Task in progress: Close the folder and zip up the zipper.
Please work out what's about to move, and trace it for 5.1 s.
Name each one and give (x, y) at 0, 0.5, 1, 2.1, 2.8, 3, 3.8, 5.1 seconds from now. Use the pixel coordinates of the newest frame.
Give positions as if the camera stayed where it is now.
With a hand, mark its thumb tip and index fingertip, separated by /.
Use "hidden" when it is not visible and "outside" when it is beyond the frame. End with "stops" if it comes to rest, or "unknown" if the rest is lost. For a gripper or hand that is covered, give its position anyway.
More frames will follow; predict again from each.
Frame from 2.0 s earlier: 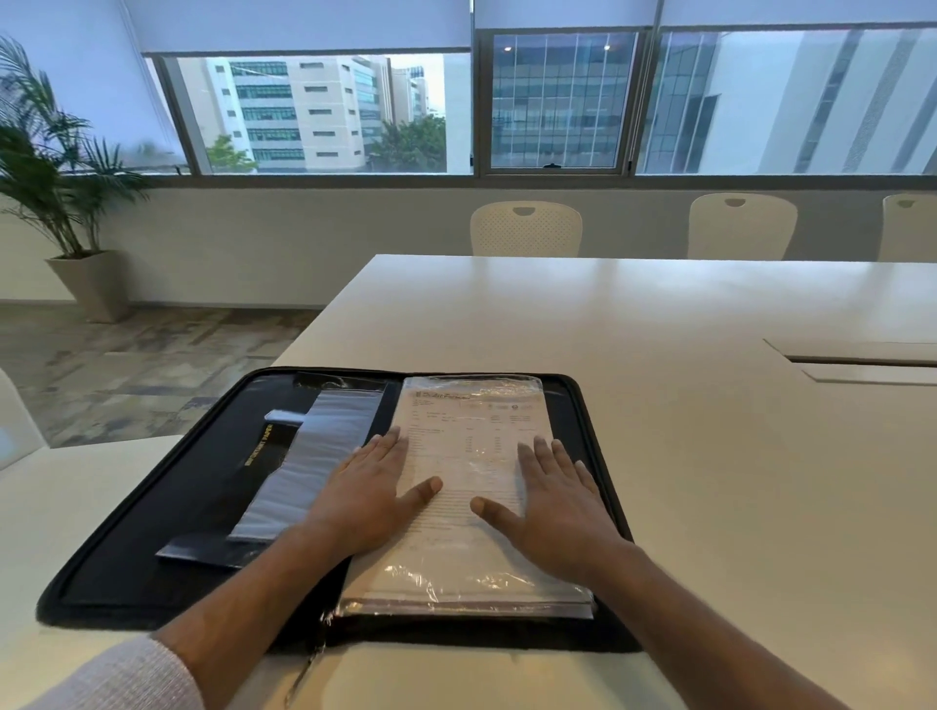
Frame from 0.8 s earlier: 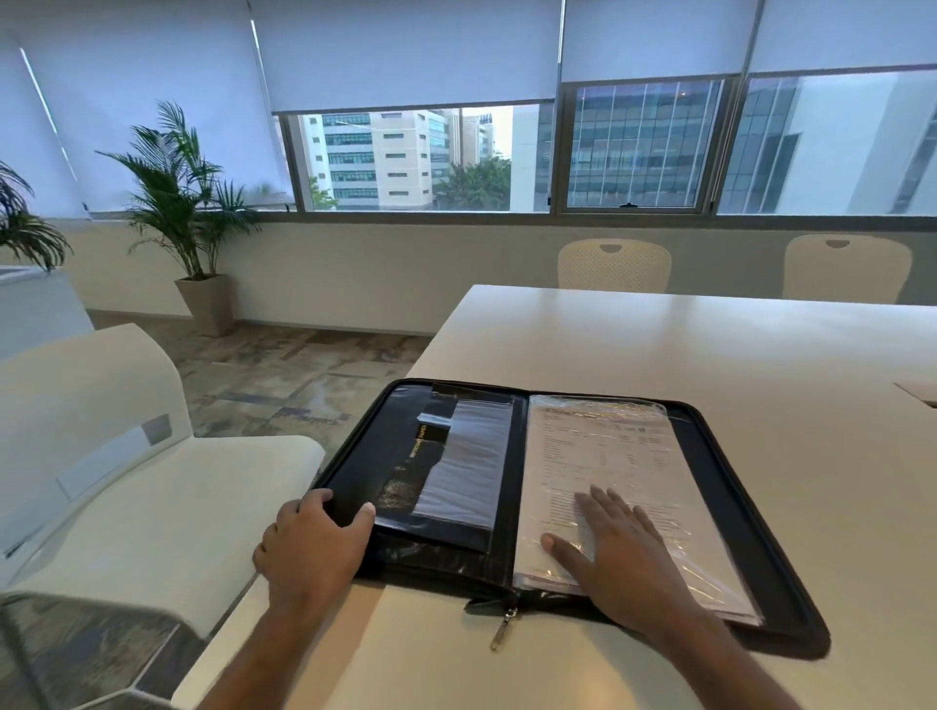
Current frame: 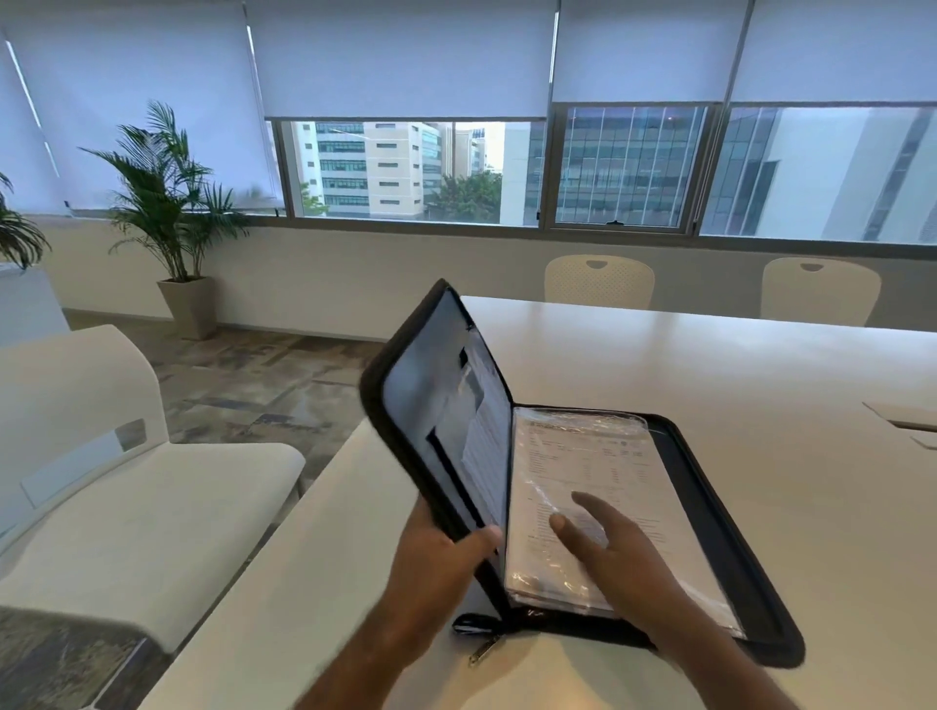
black zippered portfolio folder: (534, 490) (639, 475) (635, 508) (632, 515) (631, 515) (632, 515) (635, 517) (624, 514)
left hand: (498, 535)/(477, 485) (634, 580)/(600, 506) (650, 654)/(596, 527) (493, 624)/(497, 616) (484, 620)/(496, 618) (483, 617)/(493, 619) (477, 613)/(489, 614) (724, 652)/(696, 557)
right hand: (552, 515)/(568, 487) (768, 450)/(681, 442) (742, 572)/(752, 556) (573, 592)/(589, 631) (508, 622)/(522, 660) (526, 619)/(538, 656) (685, 644)/(709, 683) (802, 641)/(816, 669)

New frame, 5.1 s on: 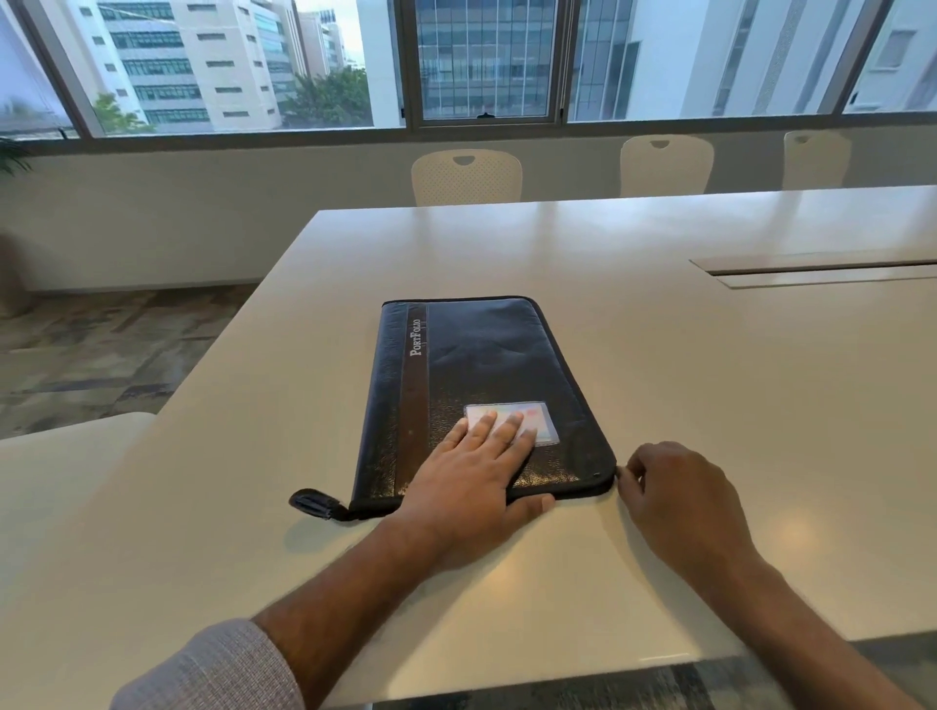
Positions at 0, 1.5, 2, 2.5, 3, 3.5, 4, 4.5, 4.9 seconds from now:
left hand: (553, 491)/(536, 418) (553, 491)/(535, 417) (551, 491)/(535, 418) (540, 397)/(512, 375) (493, 366)/(455, 333) (486, 369)/(456, 336) (485, 369)/(458, 333) stops
right hand: (620, 464)/(631, 483) (589, 393)/(598, 402) (573, 370)/(582, 373) (571, 368)/(578, 374) (573, 370)/(572, 375) (563, 340)/(570, 347) (549, 308)/(557, 312) (535, 301)/(537, 302) (552, 308)/(554, 312)

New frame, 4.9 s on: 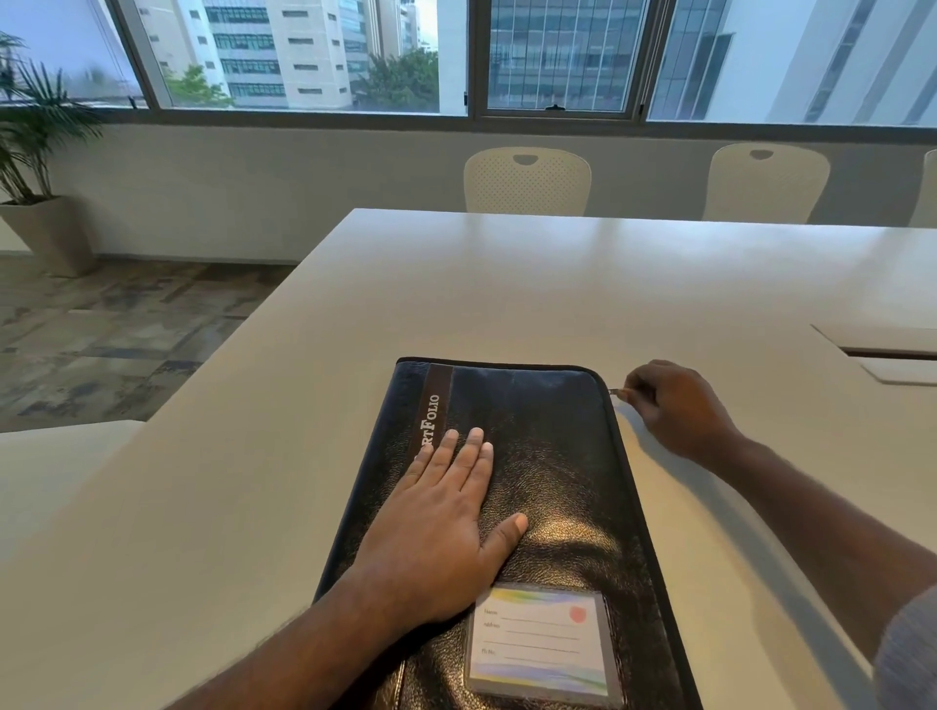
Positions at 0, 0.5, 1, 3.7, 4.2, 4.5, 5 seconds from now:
black zippered portfolio folder: (498, 527) (498, 527) (498, 526) (508, 502) (508, 506) (506, 504) (500, 510)
right hand: (621, 391)/(624, 398) (620, 395)/(624, 402) (606, 376)/(611, 378) (505, 422)/(548, 382) stops

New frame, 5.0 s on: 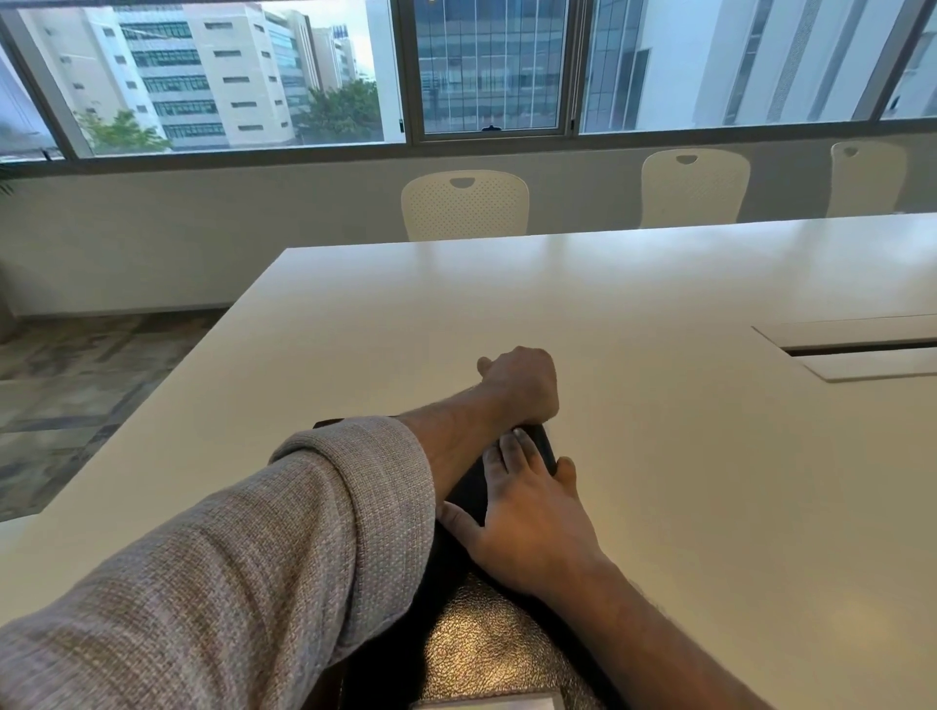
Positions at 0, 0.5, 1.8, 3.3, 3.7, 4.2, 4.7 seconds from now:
left hand: (546, 394)/(541, 392) (571, 419)/(558, 416) (498, 388)/(477, 409) (489, 396)/(488, 413) (482, 399)/(466, 418) (483, 400)/(468, 400) (466, 398)/(443, 400)
right hand: (439, 495)/(488, 425) (437, 494)/(484, 427) (564, 433)/(556, 437) (483, 430)/(491, 404) (470, 443)/(498, 402) stops

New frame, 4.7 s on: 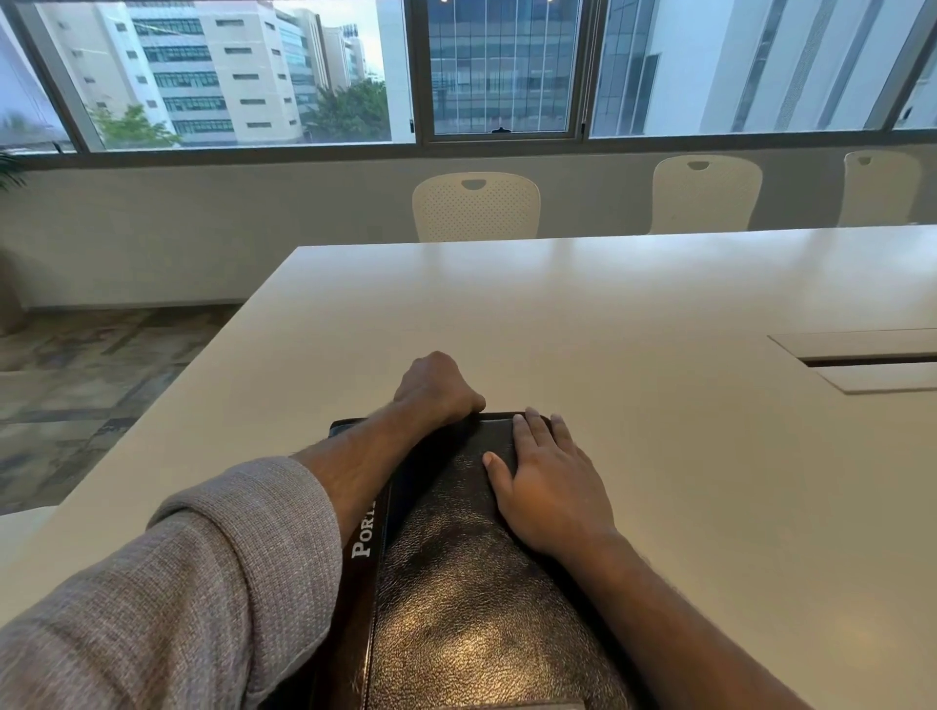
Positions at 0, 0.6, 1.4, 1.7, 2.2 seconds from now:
left hand: (481, 402)/(458, 403) (466, 406)/(447, 401) (374, 411)/(357, 411) (364, 411)/(348, 413) (347, 408)/(339, 423)

